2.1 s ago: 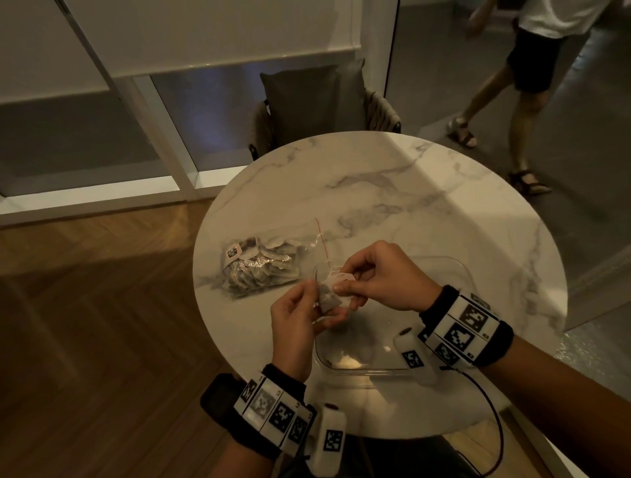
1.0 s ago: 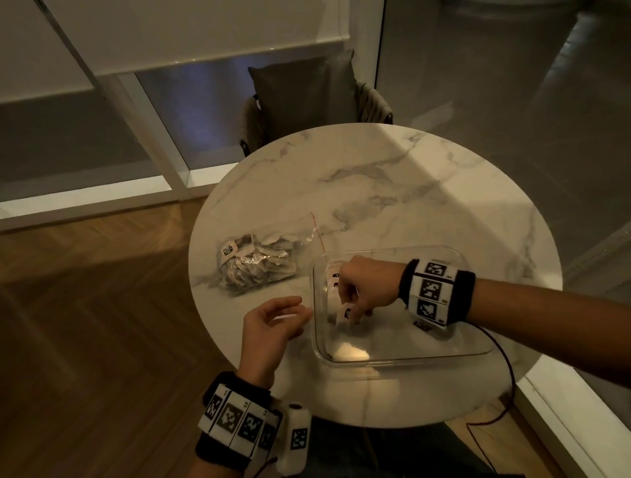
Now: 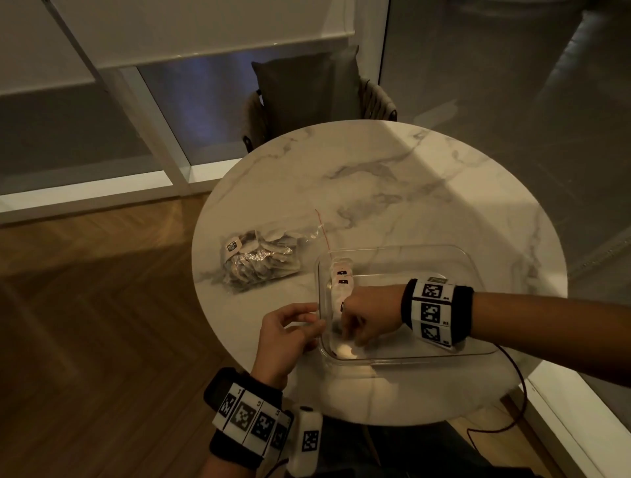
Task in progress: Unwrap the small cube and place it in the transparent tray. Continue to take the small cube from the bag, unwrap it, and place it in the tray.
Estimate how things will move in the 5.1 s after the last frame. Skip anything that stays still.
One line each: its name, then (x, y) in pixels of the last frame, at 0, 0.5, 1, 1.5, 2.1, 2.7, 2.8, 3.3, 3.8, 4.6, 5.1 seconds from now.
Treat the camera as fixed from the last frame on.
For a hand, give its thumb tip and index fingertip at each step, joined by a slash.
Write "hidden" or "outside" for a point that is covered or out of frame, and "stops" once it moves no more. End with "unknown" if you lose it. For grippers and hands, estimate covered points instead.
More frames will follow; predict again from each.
clear zip bag of packets: (269, 254) (269, 254) (269, 254) (270, 251) (267, 235) (271, 226) (273, 226) (276, 225) (286, 244) (275, 256) (275, 256)
bunch of white packets: hidden hidden hidden hidden hidden hidden hidden (309, 189) (359, 211) (325, 289) (327, 310)
left hand: (324, 321)/(321, 306) (323, 323)/(321, 307) (323, 323)/(321, 312) (268, 267)/(233, 232) (266, 252)/(246, 233) (277, 252)/(253, 218) (276, 255)/(254, 217) (268, 255)/(254, 230) (283, 255)/(256, 235) (324, 272)/(343, 261) (332, 293)/(347, 297)
right hand: (354, 343)/(345, 337) (353, 327)/(344, 322) (359, 328)/(349, 327) (333, 229)/(330, 202) (316, 212)/(273, 209) (298, 219)/(281, 205) (299, 224)/(282, 209) (311, 194)/(311, 179) (364, 212)/(365, 200) (327, 286)/(327, 278) (327, 304)/(329, 280)

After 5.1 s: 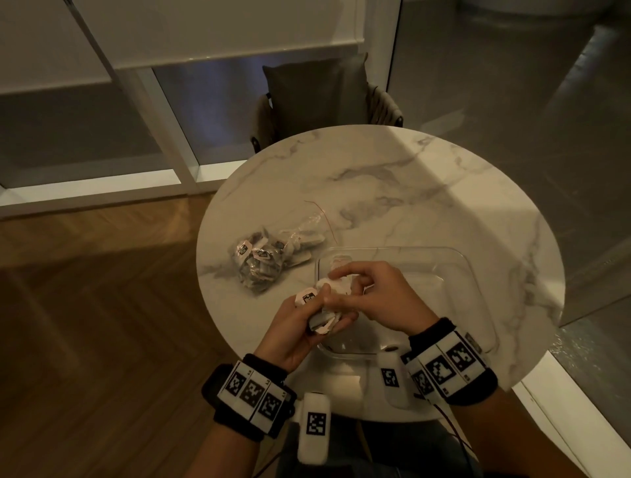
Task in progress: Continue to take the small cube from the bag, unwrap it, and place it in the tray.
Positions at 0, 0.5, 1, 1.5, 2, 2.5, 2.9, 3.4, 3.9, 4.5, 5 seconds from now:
bunch of white packets: (324, 304) (321, 313) (317, 308) (315, 305) (315, 304) (320, 308) (317, 310) (308, 307) (284, 311) (284, 313) (289, 310)
small white tagged packet: hidden (346, 280) (361, 290) (337, 272) (335, 266) (334, 272) (336, 273) (334, 273) (339, 297) (339, 309) (340, 309)
left hand: (330, 287)/(345, 292) (328, 288)/(343, 292) (332, 282)/(343, 286) (338, 292)/(335, 288) (334, 285)/(335, 282) (337, 291)/(337, 287) (336, 294)/(336, 293) (321, 287)/(327, 286) (297, 292)/(299, 292) (295, 295)/(297, 294) (299, 292)/(300, 291)
right hand: (324, 297)/(328, 275) (341, 288)/(342, 278) (342, 299)/(348, 293) (347, 279)/(348, 269) (347, 266)/(348, 263) (343, 270)/(345, 267) (345, 272)/(346, 257) (329, 278)/(330, 259) (352, 310)/(365, 299) (341, 307)/(337, 289) (338, 307)/(336, 286)

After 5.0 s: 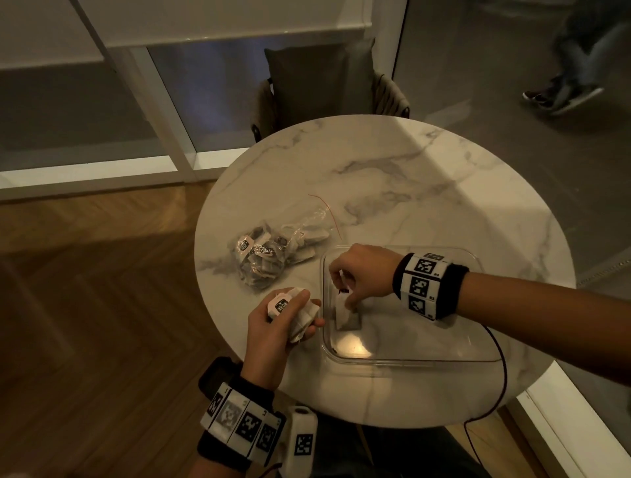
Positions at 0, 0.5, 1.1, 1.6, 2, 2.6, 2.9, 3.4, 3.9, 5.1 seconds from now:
bunch of white packets: (294, 312) (315, 303) (331, 328) (309, 315) (304, 323) (328, 319) (331, 321) (332, 325) (303, 312) (304, 321)
small white tagged packet: hidden hidden (337, 294) (343, 273) (343, 272) (338, 259) (341, 265) (350, 271) (349, 279) (351, 319)
left hand: (304, 293)/(305, 292) (313, 323)/(320, 272) (339, 325)/(337, 269) (300, 280)/(317, 281) (300, 274)/(320, 318) (331, 266)/(334, 263) (335, 268)/(339, 264) (339, 277)/(337, 270) (302, 272)/(313, 275) (303, 288)/(310, 299)
right hand: (343, 308)/(341, 286) (327, 298)/(321, 274) (335, 318)/(327, 285) (343, 259)/(348, 257) (345, 256)/(350, 254) (350, 256)/(350, 246) (345, 262)/(347, 260) (345, 257)/(348, 255) (351, 283)/(350, 268) (353, 311)/(344, 288)

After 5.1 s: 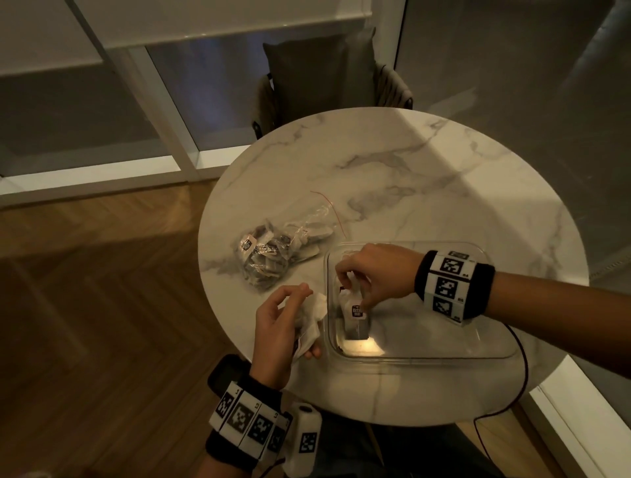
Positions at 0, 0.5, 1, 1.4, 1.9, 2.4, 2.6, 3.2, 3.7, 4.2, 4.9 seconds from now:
bunch of white packets: (309, 321) (308, 323) (308, 323) (308, 324) (310, 327) (311, 326) (310, 326) (312, 325) (311, 328) (342, 326) (341, 337)
left hand: (306, 287)/(314, 299) (306, 289)/(313, 299) (305, 290)/(312, 299) (304, 291)/(312, 300) (308, 294)/(316, 305) (308, 294)/(317, 305) (308, 294)/(316, 306) (311, 292)/(319, 306) (311, 296)/(319, 308) (349, 297)/(357, 308) (342, 309)/(356, 317)
right hand: (358, 309)/(348, 286) (362, 299)/(330, 298) (356, 294)/(337, 290) (362, 299)/(335, 293) (366, 319)/(349, 318) (369, 305)/(362, 309) (381, 305)/(367, 306) (395, 308)/(371, 300) (363, 286)/(335, 281) (380, 304)/(374, 295) (368, 322)/(368, 325)

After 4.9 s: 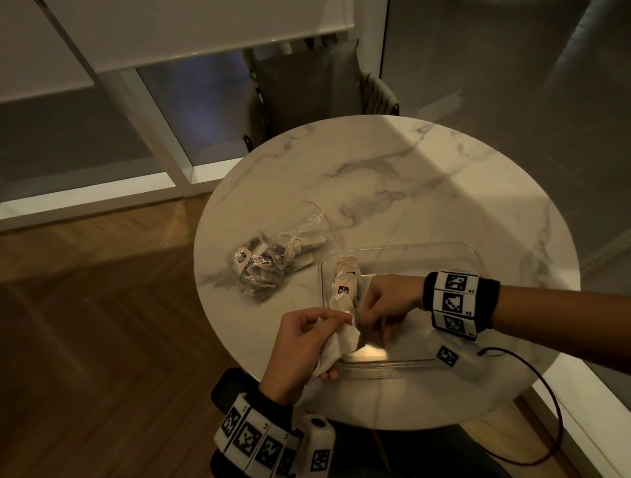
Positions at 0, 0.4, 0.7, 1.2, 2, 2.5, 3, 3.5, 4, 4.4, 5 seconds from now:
bunch of white packets: (337, 344) (316, 346) (321, 342) (323, 342) (321, 342) (323, 341) (311, 337) (341, 300) (336, 310) (349, 318) (347, 319)
small white tagged packet: hidden hidden hidden hidden hidden hidden hidden hidden (368, 270) (363, 297) (361, 296)
left hand: (337, 316)/(352, 323) (320, 313)/(336, 319) (321, 314)/(337, 320) (321, 315)/(335, 321) (320, 314)/(334, 321) (322, 314)/(336, 321) (304, 308)/(315, 320) (339, 305)/(336, 270) (326, 306)/(334, 294) (337, 287)/(358, 294) (364, 306)/(360, 301)
right hand: (365, 327)/(365, 330) (356, 337)/(339, 336) (355, 327)/(335, 317) (363, 326)/(338, 312) (362, 332)/(342, 324) (363, 305)/(366, 306) (365, 301)/(368, 299) (350, 292)/(343, 286) (380, 275)/(376, 267) (374, 302)/(371, 294) (363, 285)/(364, 280)

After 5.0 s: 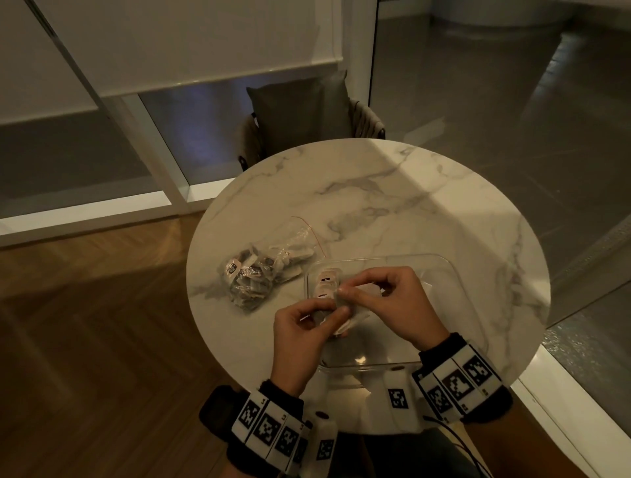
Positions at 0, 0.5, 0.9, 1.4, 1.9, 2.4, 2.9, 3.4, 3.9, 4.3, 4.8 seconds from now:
bunch of white packets: (328, 323) (327, 324) (326, 325) (319, 321) (274, 318) (271, 311) (284, 317) (314, 323) (321, 330) (339, 329) (330, 326)
small white tagged packet: (341, 301) (342, 303) (342, 297) (326, 293) (344, 321) (325, 328) (326, 327) (326, 339) hidden hidden hidden
small white tagged packet: hidden hidden hidden hidden hidden hidden hidden (328, 294) (336, 312) (338, 297) (329, 281)
left hand: (344, 310)/(341, 306) (342, 313)/(340, 304) (333, 309)/(330, 304) (314, 299)/(322, 298) (265, 318)/(263, 302) (260, 312)/(258, 297) (286, 323)/(275, 297) (309, 311)/(304, 292) (308, 304)/(324, 305) (336, 311)/(341, 309) (334, 319)/(333, 314)
right hand: (342, 290)/(344, 285) (339, 295)/(341, 291) (348, 290)/(353, 287) (339, 287)/(340, 281) (340, 315)/(343, 311) (324, 317)/(324, 311) (316, 301)/(321, 296) (329, 298)/(330, 294) (343, 315)/(329, 300) (338, 293)/(339, 278) (337, 280)/(336, 272)

